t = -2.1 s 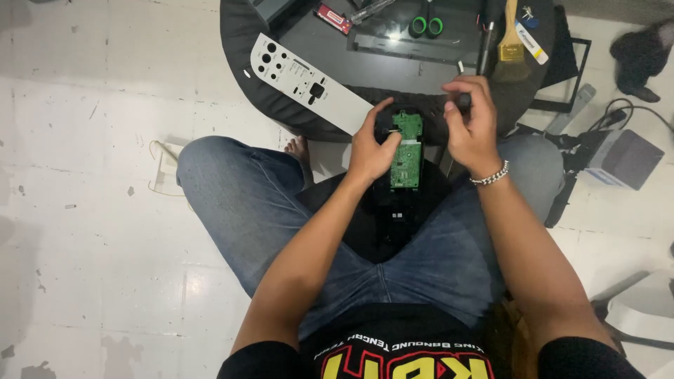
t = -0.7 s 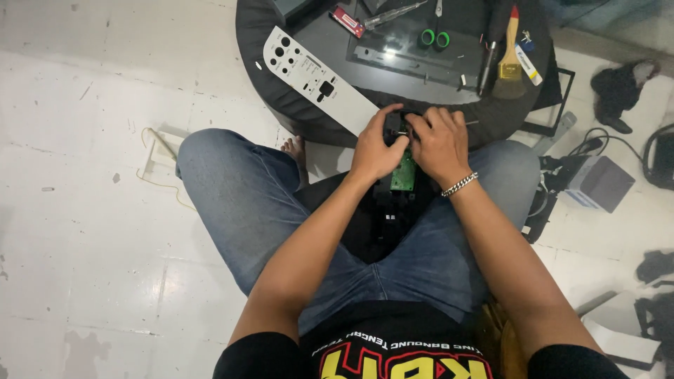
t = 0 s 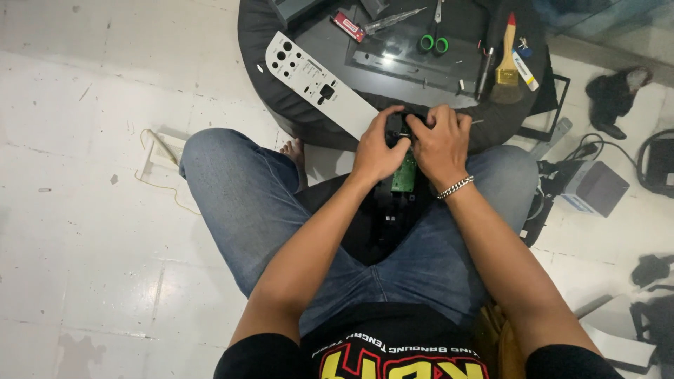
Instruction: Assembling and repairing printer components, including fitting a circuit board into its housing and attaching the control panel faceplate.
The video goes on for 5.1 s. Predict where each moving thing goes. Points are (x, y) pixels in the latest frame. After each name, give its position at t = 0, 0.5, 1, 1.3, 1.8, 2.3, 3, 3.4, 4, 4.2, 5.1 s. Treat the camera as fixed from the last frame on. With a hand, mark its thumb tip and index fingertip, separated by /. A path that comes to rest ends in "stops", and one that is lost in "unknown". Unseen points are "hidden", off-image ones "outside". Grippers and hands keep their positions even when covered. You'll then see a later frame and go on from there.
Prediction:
left hand: (405, 140)/(402, 105) (401, 143)/(396, 110) (401, 146)/(394, 115) stops

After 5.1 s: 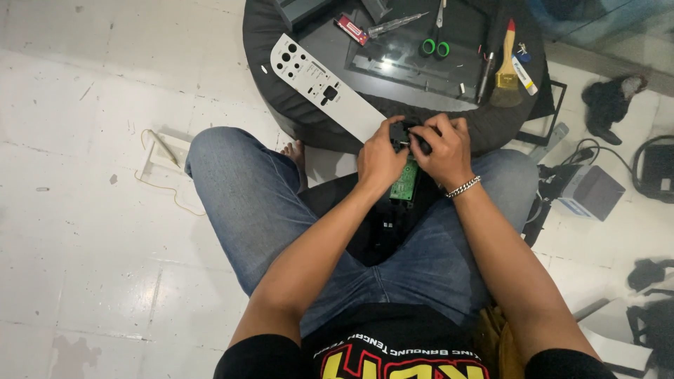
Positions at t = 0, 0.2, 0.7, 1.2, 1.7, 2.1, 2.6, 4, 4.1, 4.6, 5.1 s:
black-handled screwdriver: (431, 140) (432, 140) (433, 141) (432, 141) (449, 127) (464, 109) (450, 113) (448, 129) (447, 130) (447, 128) (443, 132)
right hand: (413, 135)/(415, 132) (412, 134)/(415, 131) (416, 132)/(415, 130) (411, 130)/(415, 130) (439, 133)/(446, 115) (459, 111)/(481, 88) (443, 116)/(465, 101) (435, 120)/(452, 112) (434, 120)/(452, 113) (433, 120)/(450, 111) (428, 123)/(439, 115)

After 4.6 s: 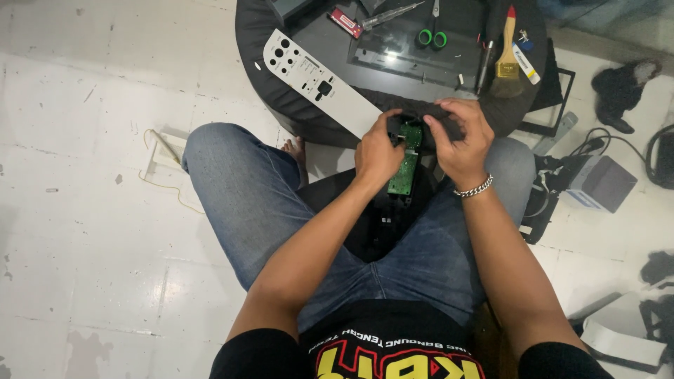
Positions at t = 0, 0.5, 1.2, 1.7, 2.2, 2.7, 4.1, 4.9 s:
right hand: (427, 113)/(444, 103) (422, 116)/(432, 108) (428, 114)/(437, 107) (436, 112)/(440, 102) (428, 113)/(438, 101) (435, 113)/(431, 105) (449, 111)/(444, 100) (439, 110)/(436, 99)

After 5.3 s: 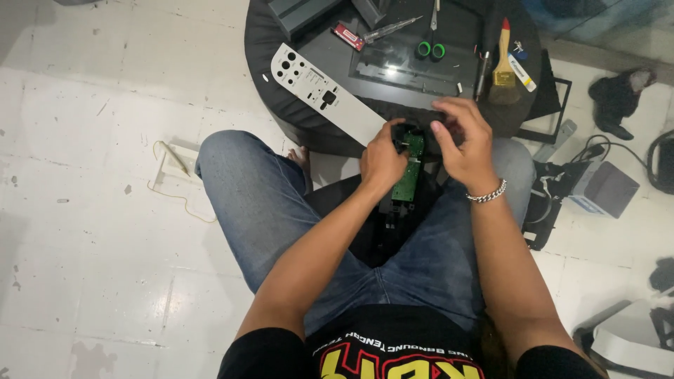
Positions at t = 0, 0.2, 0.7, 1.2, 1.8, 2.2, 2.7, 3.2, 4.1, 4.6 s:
black-handled screwdriver: (441, 122) (440, 123) (439, 126) (443, 122) (437, 125) (442, 124) (438, 124) (437, 126) (444, 128) (464, 119)
right hand: (433, 119)/(434, 106) (429, 121)/(442, 113) (424, 126)/(446, 120) (430, 119)/(450, 115) (425, 124)/(440, 115) (427, 120)/(451, 121) (424, 125)/(436, 111) (429, 127)/(434, 115) (433, 126)/(439, 117) (451, 113)/(468, 115)

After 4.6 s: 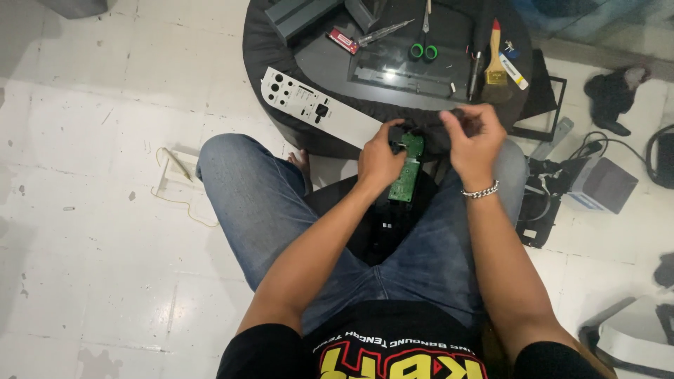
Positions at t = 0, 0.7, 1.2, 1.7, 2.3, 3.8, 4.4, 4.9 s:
black control panel housing with green circuit board: (398, 189) (395, 160) (392, 177) (391, 184) (401, 167) (394, 165) (402, 164) (411, 160)
left hand: (403, 155)/(400, 123) (406, 109)/(402, 102) (395, 115)/(425, 117) (391, 131)/(417, 131) (371, 118)/(382, 117) (387, 157)/(372, 133) (397, 157)/(388, 134) (405, 157)/(397, 134)
right hand: (444, 111)/(460, 113) (411, 155)/(397, 150) (403, 168)/(406, 165) (390, 176)/(392, 163) (411, 159)/(414, 159) (406, 153)/(420, 139) (412, 155)/(428, 140) (425, 152)/(435, 137)

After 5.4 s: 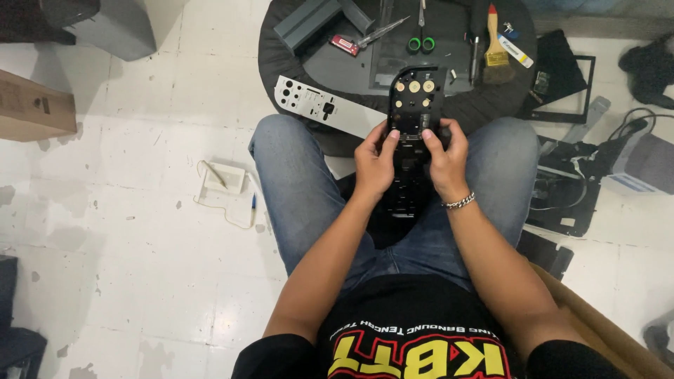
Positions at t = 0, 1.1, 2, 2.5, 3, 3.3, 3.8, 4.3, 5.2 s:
black control panel housing with green circuit board: (410, 144) (399, 170) (393, 178) (390, 178) (393, 181) (392, 181) (391, 182) (332, 172) (336, 154)
white control panel faceplate: (332, 108) (332, 108) (332, 108) (332, 108) (332, 108) (332, 108) (332, 108) (332, 108) (384, 83)
left hand: (398, 132)/(397, 118) (386, 139)/(391, 138) (379, 141)/(381, 132) (374, 135)/(380, 133) (389, 139)/(385, 137) (392, 138)/(384, 140) (387, 137)/(383, 141) (290, 145)/(299, 145) (301, 146)/(316, 142)
right hand: (421, 129)/(430, 121) (410, 131)/(415, 136) (399, 144)/(413, 109) (397, 141)/(411, 111) (399, 136)/(416, 117) (400, 137)/(414, 118) (395, 139)/(415, 120) (408, 104)/(412, 78) (382, 115)/(404, 90)

